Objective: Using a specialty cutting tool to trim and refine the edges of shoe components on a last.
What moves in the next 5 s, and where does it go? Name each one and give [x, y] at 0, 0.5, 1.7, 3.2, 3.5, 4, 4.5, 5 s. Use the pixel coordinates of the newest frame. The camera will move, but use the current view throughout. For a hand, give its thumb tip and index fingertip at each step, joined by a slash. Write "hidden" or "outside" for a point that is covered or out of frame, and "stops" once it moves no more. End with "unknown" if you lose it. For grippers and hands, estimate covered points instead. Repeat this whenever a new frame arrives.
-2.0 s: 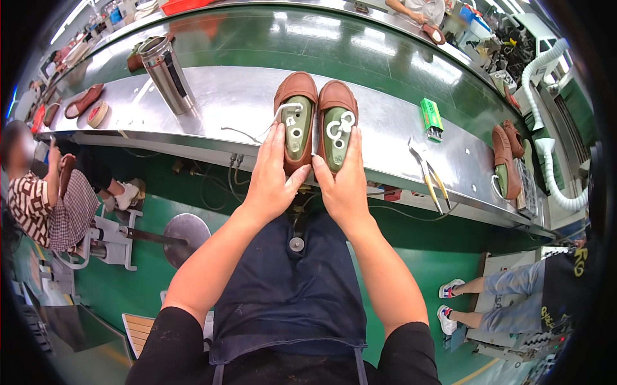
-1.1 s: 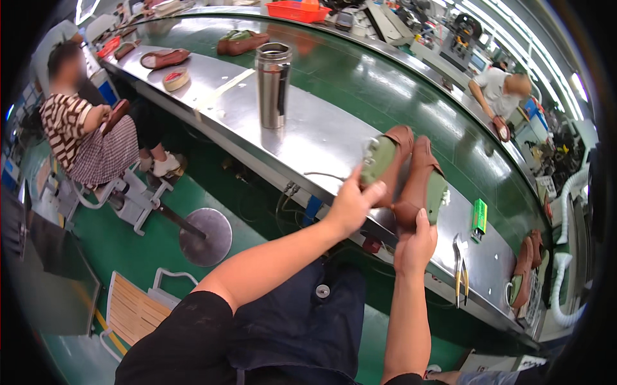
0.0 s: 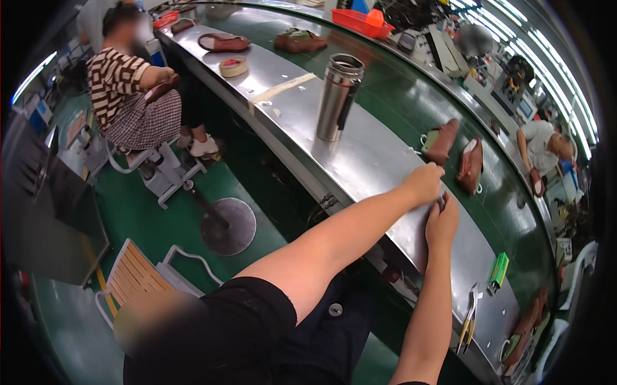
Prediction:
brown loafer on green last with long white cord: [521, 335] [521, 335] [521, 335] [529, 265] [528, 260] [500, 229] [453, 235] [453, 235]
left hand: [441, 181]/[441, 174] [425, 214]/[424, 198] [411, 208]/[414, 192] [413, 216]/[421, 199] [416, 217]/[422, 198] [428, 223]/[426, 186] [423, 221]/[429, 191] [412, 212]/[421, 183]
right hand: [437, 203]/[447, 191] [425, 221]/[435, 209] [414, 223]/[427, 214] [528, 275]/[533, 279] [524, 268]/[525, 265] [514, 250]/[516, 236] [531, 248]/[532, 243] [531, 266]/[535, 285]

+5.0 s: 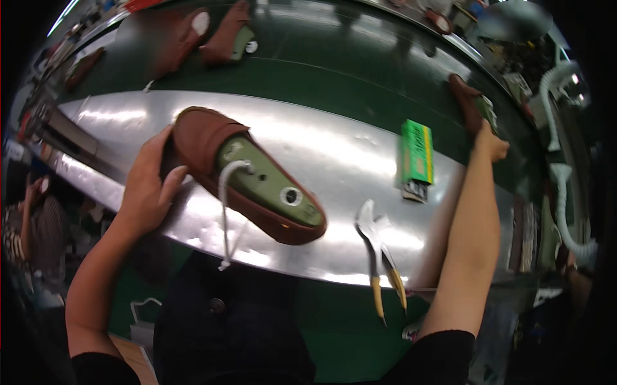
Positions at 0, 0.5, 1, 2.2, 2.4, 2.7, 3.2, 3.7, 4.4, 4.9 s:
brown loafer on green last: [474, 106] [474, 106] [484, 110] [283, 311] [273, 310] [262, 303] [226, 327] [235, 360] [239, 366] [196, 335]
left hand: [179, 169]/[168, 127] [191, 170]/[172, 125] [220, 198]/[184, 141] [220, 363]/[202, 331] [227, 372]/[212, 332] [223, 370]/[206, 323] outside/[169, 338] outside/[173, 372] outside [169, 381]/[164, 359]
right hand: [483, 116]/[503, 139] [469, 109]/[470, 109] [504, 139]/[491, 124] outside/[242, 372] [214, 384]/[215, 357] [209, 369]/[208, 344] [196, 383]/[191, 349] outside/[181, 374] outside [315, 311]/[362, 286]

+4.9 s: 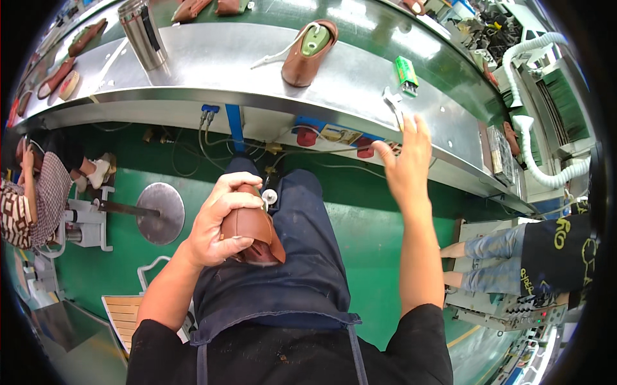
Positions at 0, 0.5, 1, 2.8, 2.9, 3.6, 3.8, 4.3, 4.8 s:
brown loafer on green last: [253, 227] [267, 221] [265, 227] [277, 234] [277, 234] [277, 230] [287, 261] [284, 282] [274, 226]
yellow-handled lasting pliers: [397, 111] [384, 165] [296, 227] [304, 259] [303, 259] [302, 250] [308, 285] [303, 258] [297, 228]
left hand: [256, 243]/[261, 201] [276, 212]/[279, 172] [271, 205]/[280, 175] [285, 259]/[296, 215] [286, 258]/[297, 214] [282, 253]/[298, 211] [293, 282]/[308, 253] [295, 313]/[309, 300] [293, 204]/[301, 184]
right hand: [373, 149]/[401, 119] [378, 162]/[374, 155] [299, 244]/[286, 234] [297, 278]/[292, 262] [297, 277]/[291, 261] [288, 261]/[301, 255] [299, 282]/[294, 270] [298, 312]/[286, 295] [287, 237]/[295, 238]

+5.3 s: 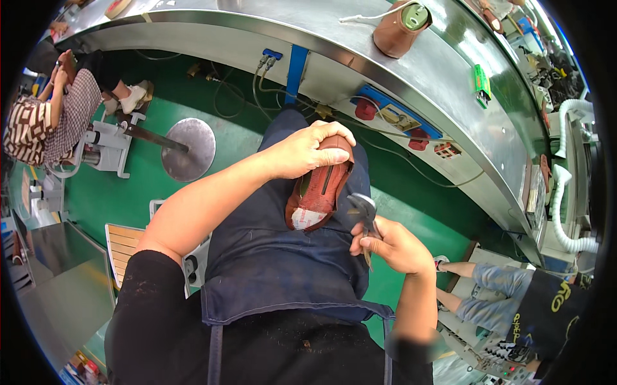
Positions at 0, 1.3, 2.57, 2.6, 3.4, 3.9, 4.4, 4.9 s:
brown loafer on green last: [319, 186] [330, 189] [305, 188] [306, 188] [308, 189] [312, 187] stops
yellow-handled lasting pliers: [366, 221] [390, 175] [343, 182] [344, 183] [357, 199] [335, 208] [329, 218] [363, 181]
left hand: [346, 159]/[352, 144] [328, 206]/[315, 167] [303, 178]/[291, 169] [301, 176]/[291, 169] [291, 187]/[288, 174] [299, 195]/[292, 177] [315, 161]/[316, 148] [323, 170]/[315, 143]
right hand: [360, 241]/[354, 233] [381, 163]/[380, 154] [323, 180]/[332, 174] [326, 180]/[334, 175] [351, 208]/[344, 195] [334, 216]/[322, 216] [324, 224]/[323, 229] [367, 193]/[365, 184]

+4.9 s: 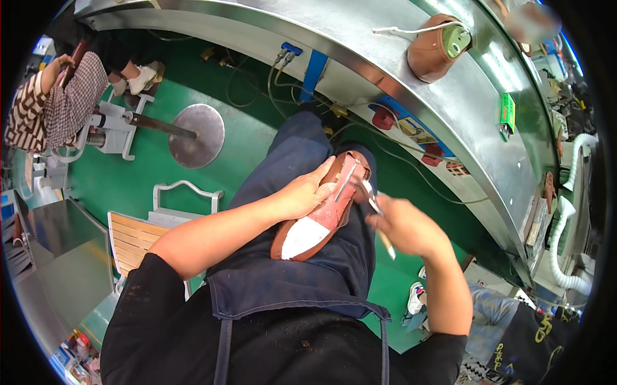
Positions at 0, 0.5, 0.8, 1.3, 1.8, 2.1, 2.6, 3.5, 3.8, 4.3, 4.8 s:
yellow-handled lasting pliers: [373, 205] [365, 179] [365, 151] [352, 179] [335, 204] [337, 213] [331, 243] [329, 234] [326, 230] [325, 235] [335, 207]
left hand: [334, 187]/[329, 155] [332, 191]/[339, 160] [329, 195]/[336, 169] [323, 209]/[334, 187] [315, 224]/[305, 187] [310, 214]/[303, 192] [286, 197]/[306, 210] [300, 199]/[317, 212] [301, 199]/[317, 213] [308, 205]/[319, 216] [321, 220]/[313, 220]
right hand: [376, 218]/[375, 208] [373, 194]/[381, 190] [367, 176]/[361, 132] [366, 196]/[346, 154] [346, 226]/[334, 186] [337, 234]/[338, 198] [334, 254]/[328, 248] [332, 251]/[335, 233] [338, 250]/[331, 233] [331, 254]/[331, 234] [345, 230]/[334, 189]

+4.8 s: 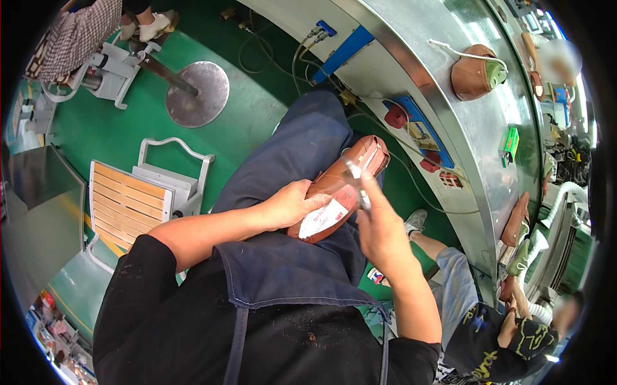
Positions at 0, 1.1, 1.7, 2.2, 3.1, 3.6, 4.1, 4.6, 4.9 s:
brown loafer on green last: [338, 190] [364, 187] [382, 167] [393, 171] stops
yellow-handled lasting pliers: [360, 188] [400, 209] [421, 183] [403, 191] [406, 196] [410, 194] [410, 187] [408, 185] [414, 187]
left hand: [330, 199]/[317, 198] [372, 204]/[365, 213] [398, 159]/[400, 149] [404, 153]/[396, 153] [403, 156]/[401, 155] [406, 153]/[399, 154] [400, 152]/[392, 149] [385, 153]/[385, 150] [389, 157]/[388, 151]
right hand: [362, 212]/[366, 170] [389, 219]/[399, 201] [413, 189]/[417, 181] [403, 193]/[394, 183] [406, 207]/[401, 192] [406, 192]/[401, 184] [406, 193]/[400, 184] [410, 200]/[398, 182] [413, 189]/[403, 180]

